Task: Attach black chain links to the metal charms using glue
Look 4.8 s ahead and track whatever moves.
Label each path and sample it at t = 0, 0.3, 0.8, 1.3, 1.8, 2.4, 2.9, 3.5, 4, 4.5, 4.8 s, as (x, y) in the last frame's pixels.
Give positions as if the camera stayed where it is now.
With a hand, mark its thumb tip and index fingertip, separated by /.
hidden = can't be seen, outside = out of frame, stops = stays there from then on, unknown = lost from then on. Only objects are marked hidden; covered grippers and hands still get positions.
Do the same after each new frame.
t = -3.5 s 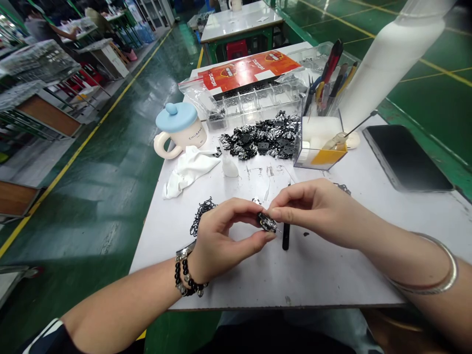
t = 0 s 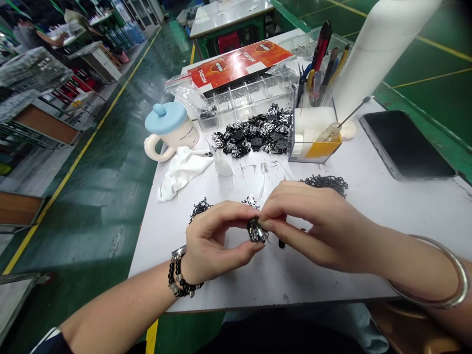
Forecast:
bunch of black and silver metal charms: (257, 230) (256, 233) (255, 228) (255, 225) (252, 223) (251, 222) (251, 223) (250, 227) (252, 227) stops
left hand: (261, 247)/(260, 215) (263, 249)/(262, 218) (263, 246)/(258, 212) (261, 242)/(254, 211) (261, 240)/(253, 212) (260, 238)/(251, 211) (259, 241)/(252, 210) (256, 244)/(253, 210) (259, 246)/(257, 211) (261, 247)/(255, 212) (262, 247)/(254, 214)
right hand: (269, 224)/(267, 232) (265, 228)/(268, 235) (258, 223)/(261, 229) (255, 221)/(258, 225) (253, 223)/(254, 221) (252, 221)/(252, 219) (254, 224)/(256, 222) (258, 227)/(258, 229) (271, 231)/(256, 234) (268, 226)/(256, 231) (266, 222)/(260, 229)

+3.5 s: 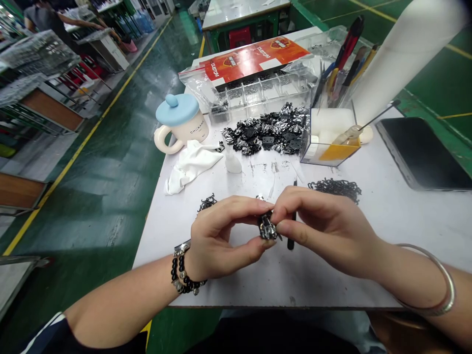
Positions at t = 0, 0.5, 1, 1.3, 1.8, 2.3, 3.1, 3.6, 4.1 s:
left hand: (271, 243)/(274, 209) (275, 246)/(278, 209) (278, 248)/(275, 211) (279, 247)/(274, 212) (280, 250)/(275, 215) (281, 250)/(277, 214) (281, 247)/(275, 212) (278, 247)/(271, 211) (276, 243)/(270, 209)
right hand: (277, 227)/(277, 228) (288, 232)/(275, 234) (287, 227)/(277, 230) (284, 222)/(279, 229) (284, 222)/(280, 231) (282, 221)/(280, 231) (280, 221)/(280, 229) (277, 220)/(274, 225) (276, 222)/(272, 223)

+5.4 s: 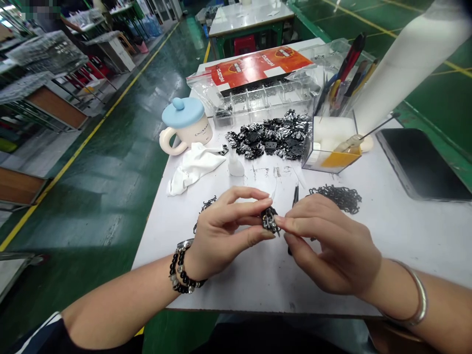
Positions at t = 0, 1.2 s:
bunch of black and silver metal charms: (271, 220) (267, 206)
left hand: (274, 237)/(278, 204) (267, 213)/(263, 192)
right hand: (290, 232)/(278, 230) (310, 205)/(288, 202)

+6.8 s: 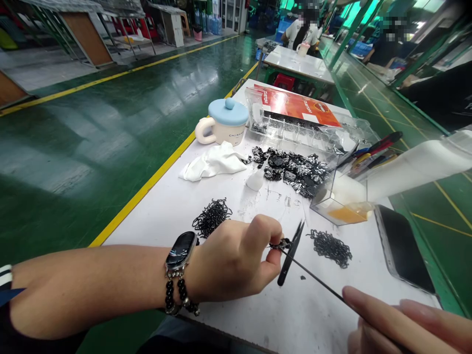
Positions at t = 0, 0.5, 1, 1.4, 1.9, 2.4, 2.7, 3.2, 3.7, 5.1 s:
bunch of black and silver metal charms: (281, 245) (282, 243) (289, 245) (292, 251) (301, 261) (299, 268) (299, 270) (296, 258) (294, 257) (297, 260)
left hand: (269, 248)/(279, 241) (270, 248)/(276, 245) (288, 249)/(261, 224) (295, 253)/(265, 223) (299, 262)/(278, 235) (297, 260)/(272, 230) (300, 264)/(267, 230) (299, 253)/(270, 234) (297, 247)/(274, 233) (292, 255)/(280, 235)

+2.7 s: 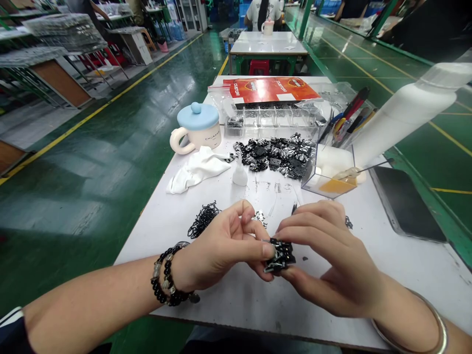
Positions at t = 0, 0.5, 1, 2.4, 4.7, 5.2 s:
bunch of black and silver metal charms: (280, 256) (277, 244) (276, 244) (279, 246) (275, 244) (276, 243)
left hand: (277, 250)/(247, 224) (277, 240)/(251, 227) (275, 234)/(255, 225) (271, 243)/(262, 225) (274, 243)/(258, 225) (273, 242)/(251, 220)
right hand: (282, 264)/(279, 244) (279, 251)/(277, 235) stops

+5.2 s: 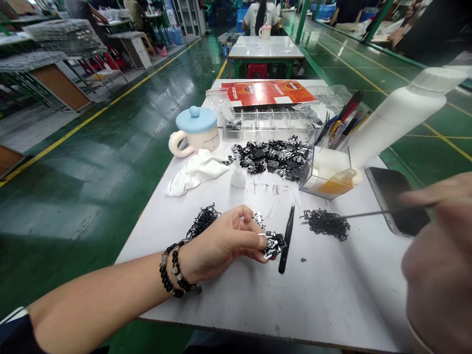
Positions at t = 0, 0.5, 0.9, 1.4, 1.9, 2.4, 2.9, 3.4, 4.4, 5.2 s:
bunch of black and silver metal charms: (273, 245) (273, 244) (274, 246) (277, 250) (278, 251) (279, 258) (278, 257) (276, 257) (275, 256) (276, 264)
left hand: (270, 244)/(248, 222) (270, 244)/(245, 223) (272, 245)/(247, 221) (272, 248)/(248, 223) (271, 249)/(249, 224) (269, 255)/(262, 230) (270, 247)/(264, 229) (270, 248)/(255, 225) (269, 251)/(247, 225) (271, 292)/(259, 245)

